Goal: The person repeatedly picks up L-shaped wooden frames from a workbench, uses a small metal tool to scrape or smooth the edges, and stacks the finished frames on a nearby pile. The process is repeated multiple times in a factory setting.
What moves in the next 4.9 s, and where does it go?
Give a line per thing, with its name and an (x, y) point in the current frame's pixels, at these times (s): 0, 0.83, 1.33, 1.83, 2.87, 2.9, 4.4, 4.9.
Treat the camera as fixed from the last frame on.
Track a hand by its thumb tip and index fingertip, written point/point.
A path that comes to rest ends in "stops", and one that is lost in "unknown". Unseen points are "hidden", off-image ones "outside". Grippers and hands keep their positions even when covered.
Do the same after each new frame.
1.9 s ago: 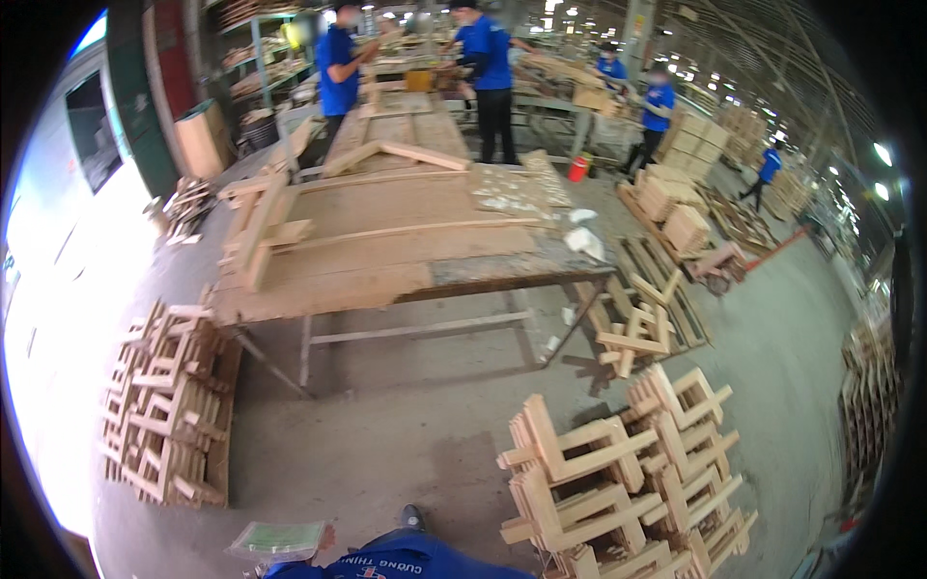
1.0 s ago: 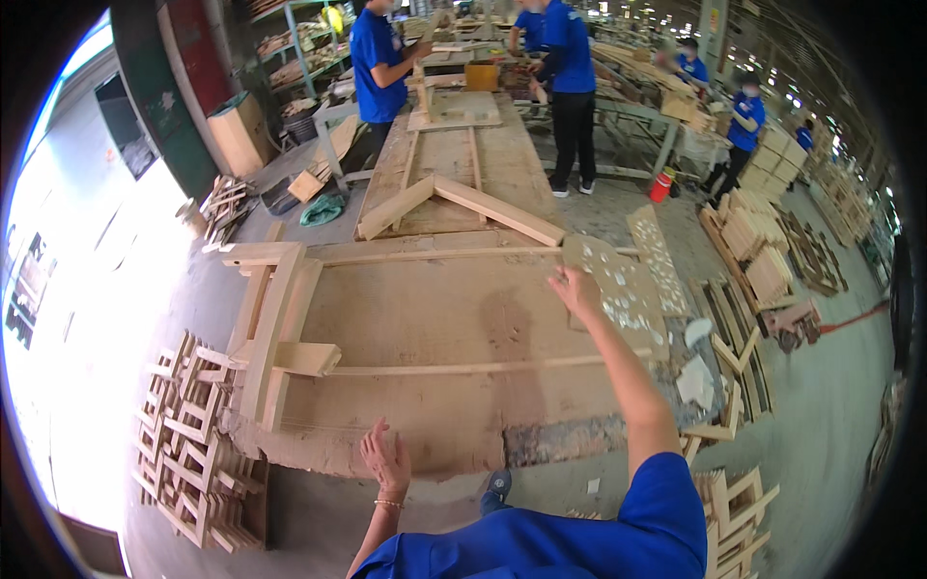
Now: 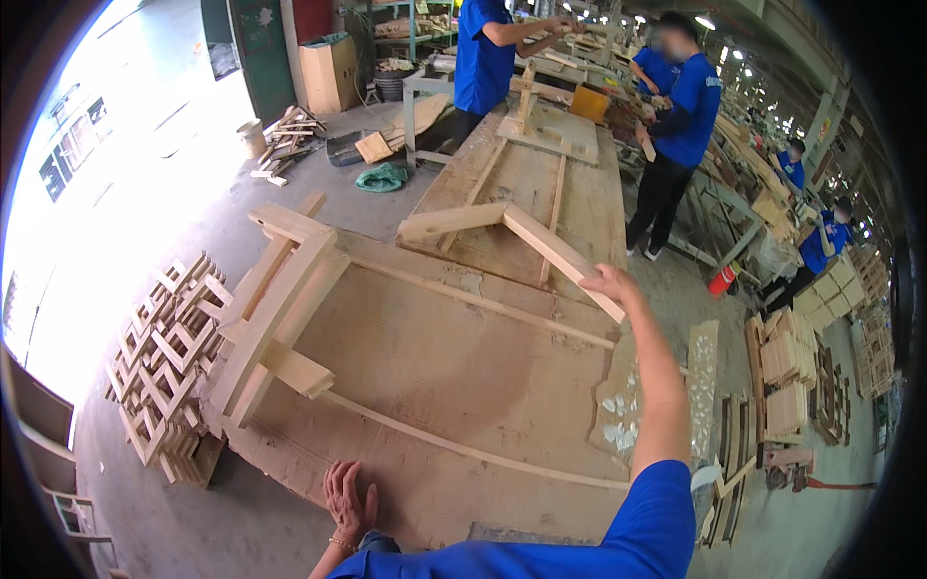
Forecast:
L-shaped wooden frame: (514, 219) (508, 347) (493, 344) (435, 343) (283, 317) (279, 316) (239, 353) (214, 333)
small metal scraping knife: hidden (508, 534) (556, 553) (564, 543) (551, 522) (550, 522) (538, 518) (569, 408)
left hand: (372, 492)/(356, 467) (464, 427)/(487, 412) (465, 395)/(506, 394) (395, 423)/(429, 427) (192, 337)/(203, 299) (188, 330)/(199, 298) (253, 300)/(255, 269) (356, 451)/(365, 441)
right hand: (576, 288)/(588, 275) (464, 542)/(501, 524) (534, 556)/(548, 543) (541, 557)/(542, 546) (524, 538)/(529, 530) (523, 538)/(529, 530) (508, 540)/(510, 533) (536, 415)/(524, 416)

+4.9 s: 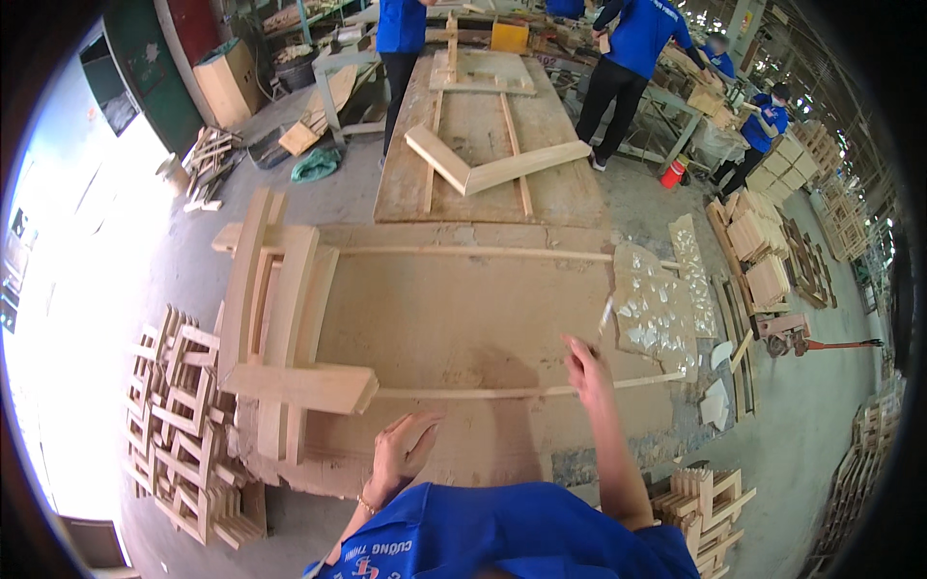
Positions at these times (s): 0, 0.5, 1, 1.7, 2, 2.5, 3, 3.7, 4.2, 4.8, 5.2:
L-shaped wooden frame: (471, 178) (471, 178) (493, 152) (504, 376) (472, 403) (488, 421) (492, 447) (613, 486) (633, 429) (634, 444) (650, 476)
small metal scraping knife: (603, 324) (522, 178) (532, 216) (552, 309) (563, 387) (500, 433) (516, 416) hidden hidden (625, 436) (649, 514)
left hand: (433, 432)/(437, 418) (437, 413)/(437, 402) (442, 403)/(445, 390) (477, 318)/(482, 285) (412, 313)/(436, 268) (422, 324)/(455, 273) (424, 338)/(461, 284) (433, 319)/(523, 314) (498, 340)/(517, 339) (507, 354)/(532, 364) (525, 370)/(544, 373)
right hand: (576, 339)/(564, 343) (501, 180)/(503, 191) (512, 142)/(509, 149) (592, 333)/(566, 330) (583, 420)/(570, 395) (541, 458)/(527, 442) (555, 450)/(546, 433) (658, 466)/(686, 437) (644, 473)/(652, 448) (635, 476)/(639, 461) (611, 523)/(604, 502)

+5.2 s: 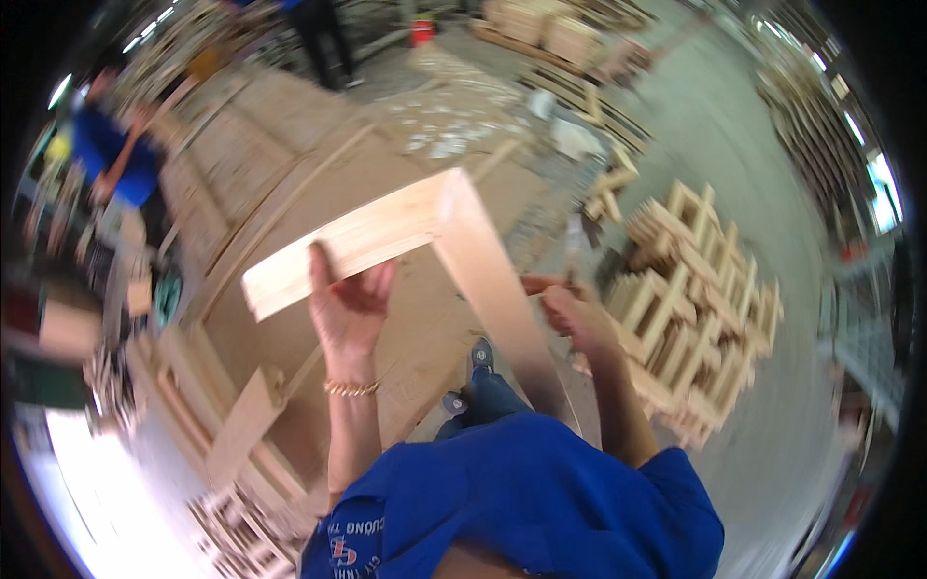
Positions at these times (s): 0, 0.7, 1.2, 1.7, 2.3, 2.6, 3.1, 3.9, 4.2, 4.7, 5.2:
L-shaped wooden frame: (452, 207) (638, 315) (718, 403) (727, 441) (700, 407) (622, 405) (371, 257) (162, 351) stops
small metal scraping knife: (572, 253) (666, 441) (710, 511) hidden hidden hidden hidden hidden (472, 411) (469, 330) (430, 319)
left hand: (310, 251)/(332, 239) (602, 324)/(617, 319) (707, 434)/(712, 423) (710, 464)/(714, 462) (651, 432)/(650, 415) (546, 454)/(544, 423) (481, 524)/(419, 473) (227, 434)/(184, 429) (387, 480)/(367, 453) (438, 438)/(422, 411) (393, 393)/(402, 391)
right hand: (541, 291)/(522, 283) (651, 457)/(629, 439) (694, 529)/(682, 514) (695, 524)/(680, 510) (683, 470)/(661, 453) (639, 484)/(613, 462) (445, 454)/(417, 409) (487, 450)/(480, 445) (467, 437)/(468, 441) (466, 364)/(468, 375) (426, 343)/(438, 359)

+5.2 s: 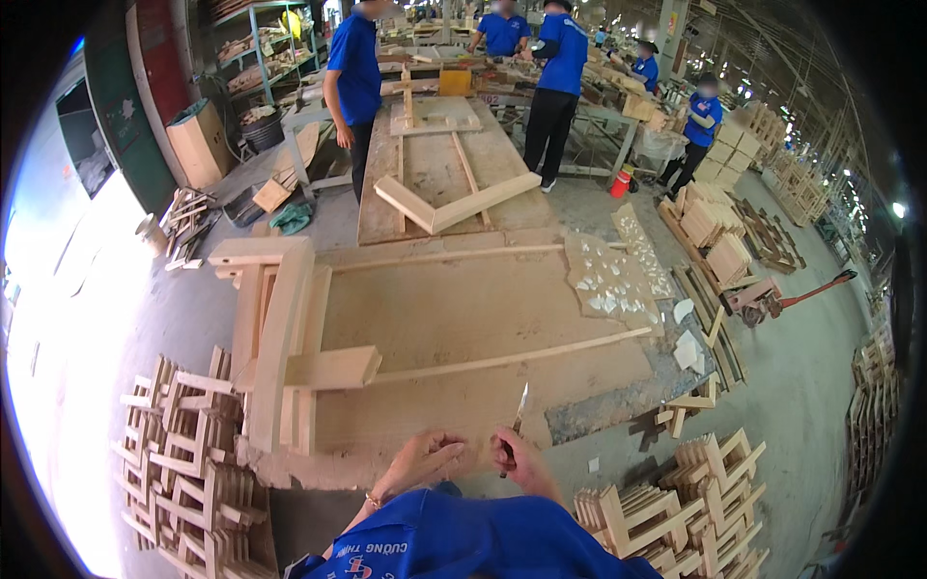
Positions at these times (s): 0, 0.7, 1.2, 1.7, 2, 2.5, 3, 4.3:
small metal scraping knife: (519, 415) (476, 366) (472, 354) (480, 346) (479, 347) (483, 335) (475, 335) (505, 216)
left hand: (457, 443)/(461, 447) (452, 398)/(455, 400) (449, 391)/(455, 385) (453, 394)/(462, 375) (453, 393)/(462, 374) (461, 395)/(462, 367) (462, 392)/(460, 368) (456, 381)/(464, 371)
right hand: (502, 429)/(501, 446) (461, 378)/(462, 398) (458, 368)/(461, 386) (465, 358)/(466, 375) (467, 358)/(467, 376) (470, 347)/(465, 360) (463, 348)/(459, 359) (480, 226)/(482, 233)

